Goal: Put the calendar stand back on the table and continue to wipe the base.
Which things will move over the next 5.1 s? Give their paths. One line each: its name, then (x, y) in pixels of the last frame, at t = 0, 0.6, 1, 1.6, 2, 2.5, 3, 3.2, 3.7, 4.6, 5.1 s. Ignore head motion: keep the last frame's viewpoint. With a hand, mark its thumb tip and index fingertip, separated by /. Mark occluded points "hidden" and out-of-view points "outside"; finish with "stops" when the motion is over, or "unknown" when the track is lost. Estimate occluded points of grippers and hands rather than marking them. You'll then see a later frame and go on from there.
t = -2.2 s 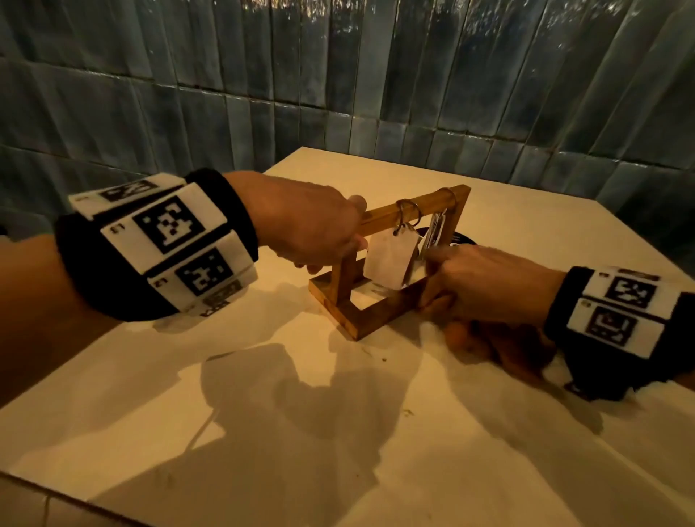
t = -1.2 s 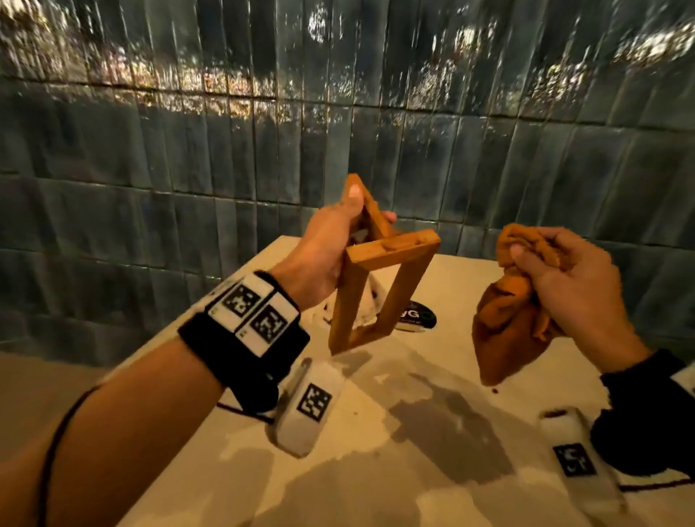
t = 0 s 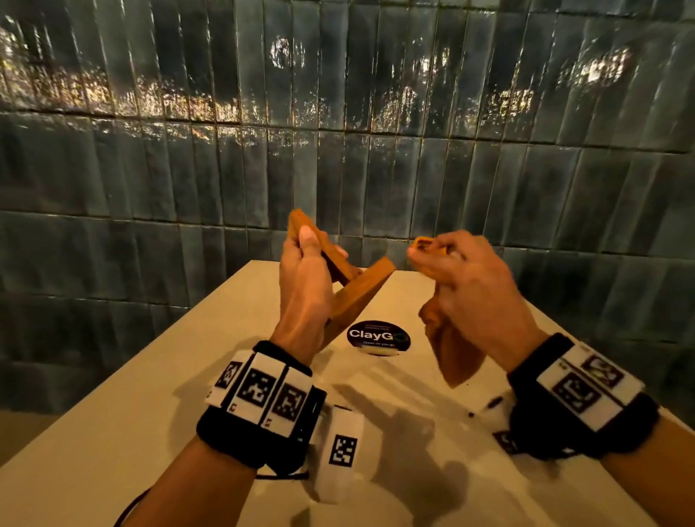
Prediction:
wooden flip calendar stand: (339, 280) (331, 255) (340, 258) (340, 253) (343, 254) (342, 257) (354, 259) (367, 287) (371, 301) (357, 278) (360, 264)
orange cloth: (447, 326) (396, 329) (420, 327) (419, 354) (407, 358) (406, 365) (430, 360) (442, 326) (452, 343) (418, 290) (392, 308)
left hand: (301, 221)/(324, 225) (310, 217)/(327, 217) (309, 212)/(321, 214) (325, 215)/(338, 220) (327, 215)/(342, 224) (323, 214)/(343, 223) (341, 217)/(371, 228) (364, 232)/(389, 245) (366, 241)/(393, 259) (333, 228)/(361, 238) (344, 230)/(369, 241)
right hand: (432, 287)/(413, 249) (375, 248)/(362, 240) (395, 255)/(394, 234) (367, 296)/(354, 270) (367, 301)/(350, 277) (365, 311)/(352, 275) (375, 316)/(352, 288) (389, 285)/(365, 268) (392, 296)/(364, 278) (454, 225)/(448, 217) (383, 280)/(375, 236)

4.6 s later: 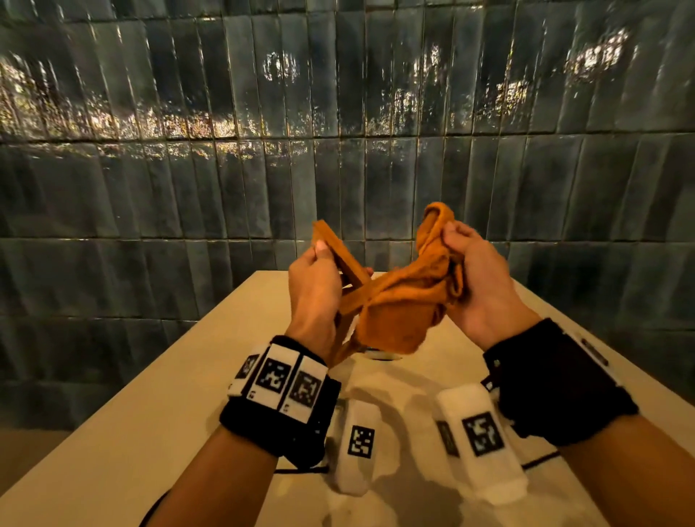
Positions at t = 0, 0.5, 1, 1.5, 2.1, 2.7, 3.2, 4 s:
wooden flip calendar stand: (350, 285) (352, 270) (347, 263) (345, 302) (335, 281) (327, 297) (320, 295) (390, 254)
orange cloth: (410, 293) (381, 313) (381, 302) (372, 286) (402, 276) (423, 298) (457, 333) (478, 271)
left hand: (321, 236)/(349, 244) (332, 237)/(358, 247) (318, 225)/(345, 233) (307, 227)/(351, 248) (278, 222)/(317, 230) (247, 218)/(296, 228) (208, 235)/(268, 236) (371, 308)/(357, 319)
right hand: (442, 225)/(436, 216) (369, 286)/(361, 241) (360, 285)/(360, 251) (352, 267)/(354, 249) (374, 247)/(379, 241) (398, 288)/(399, 285) (440, 314)/(427, 278) (432, 321)/(449, 281)

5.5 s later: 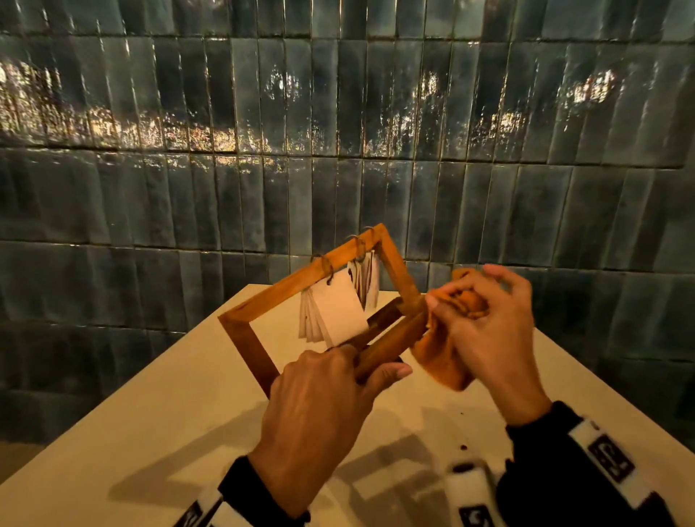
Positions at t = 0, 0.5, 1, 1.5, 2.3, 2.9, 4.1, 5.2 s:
wooden flip calendar stand: (331, 315) (332, 315) (320, 297) (328, 297) (311, 305) (291, 278) (332, 283) (308, 293)
orange cloth: (447, 331) (470, 323) (481, 325) (409, 350) (454, 321) (438, 325) (418, 354) (398, 349)
left hand: (412, 376)/(370, 363) (393, 359)/(358, 384) (383, 376)/(346, 364) (382, 361)/(341, 350) (378, 378)/(338, 361) (314, 353)/(312, 358) (343, 405)/(313, 316) (367, 356)/(368, 340)
right hand: (421, 303)/(438, 295) (444, 296)/(459, 285) (468, 280)/(471, 274) (384, 312)/(396, 299) (422, 278)/(426, 282) (411, 276)/(399, 268) (388, 312)/(387, 278) (379, 308)/(391, 298)

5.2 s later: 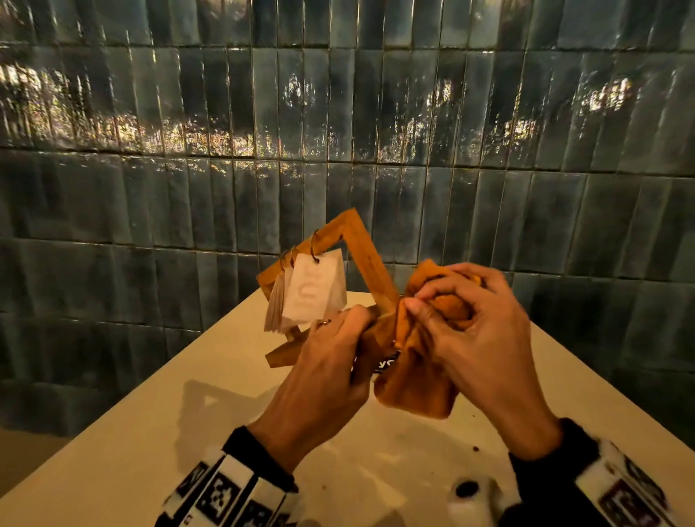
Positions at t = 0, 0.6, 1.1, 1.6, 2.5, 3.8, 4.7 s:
wooden flip calendar stand: (331, 293) (340, 302) (348, 303) (355, 287) (343, 314) (315, 307) (306, 300)
orange cloth: (418, 348) (422, 364) (442, 347) (463, 356) (465, 367) (429, 365) (444, 381)
left hand: (386, 354)/(388, 339) (395, 355)/(394, 350) (408, 354)/(396, 348) (403, 342)/(383, 342) (407, 368)/(391, 365) (378, 356)/(363, 351) (394, 374)/(405, 339)
right hand: (400, 308)/(412, 299) (396, 327)/(407, 319) (419, 305)/(429, 298) (451, 315)/(458, 310) (449, 303)/(441, 305) (414, 323)/(409, 318) (407, 352)/(414, 321)

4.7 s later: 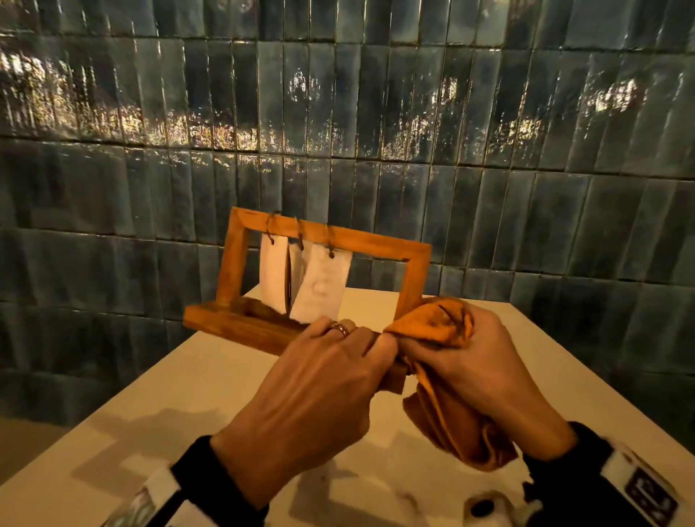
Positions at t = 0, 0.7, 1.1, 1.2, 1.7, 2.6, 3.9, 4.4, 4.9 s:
wooden flip calendar stand: (309, 293) (324, 317) (332, 307) (341, 311) (357, 319) (344, 285) (405, 282) (395, 270) (389, 277)
orange cloth: (445, 375) (471, 336) (464, 340) (463, 338) (460, 352) (448, 352) (431, 342) (401, 353) (423, 323)
left hand: (396, 367)/(407, 334) (408, 393)/(423, 353) (410, 372)/(416, 345) (408, 370)/(414, 342) (393, 384)/(405, 369) (376, 334)/(358, 336) (396, 338)/(385, 302) (381, 328)/(377, 314) (348, 265)/(361, 266)
right hand: (410, 346)/(416, 316) (428, 298)/(440, 284) (421, 283)/(434, 278) (418, 284)/(428, 276) (421, 309)/(419, 303) (395, 290)/(408, 288) (396, 335)/(403, 288) (353, 341)/(397, 319) (384, 280)/(407, 277)

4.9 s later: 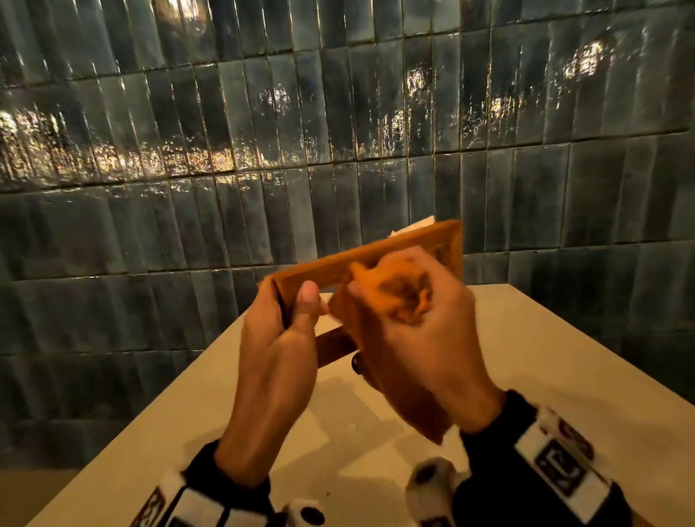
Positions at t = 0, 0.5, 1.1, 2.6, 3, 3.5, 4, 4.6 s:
wooden flip calendar stand: (353, 283) (347, 320) (362, 288) (384, 243) (344, 261) (331, 253) (361, 280) (348, 291)
orange cloth: (391, 326) (365, 312) (450, 341) (365, 413) (391, 332) (358, 349) (312, 344) (316, 395)
left hand: (308, 277)/(324, 276) (314, 263)/(334, 289) (299, 290)/(312, 288) (233, 259)/(275, 249) (242, 258)/(285, 256) (225, 264)/(259, 259) (251, 291)/(275, 266) (219, 311)/(245, 292)
right hand: (346, 287)/(369, 280) (340, 314)/(355, 285) (425, 261)/(433, 274) (324, 354)/(327, 343) (351, 306)/(359, 275) (307, 336)/(322, 318) (286, 348)/(301, 342) (270, 421)/(269, 393)

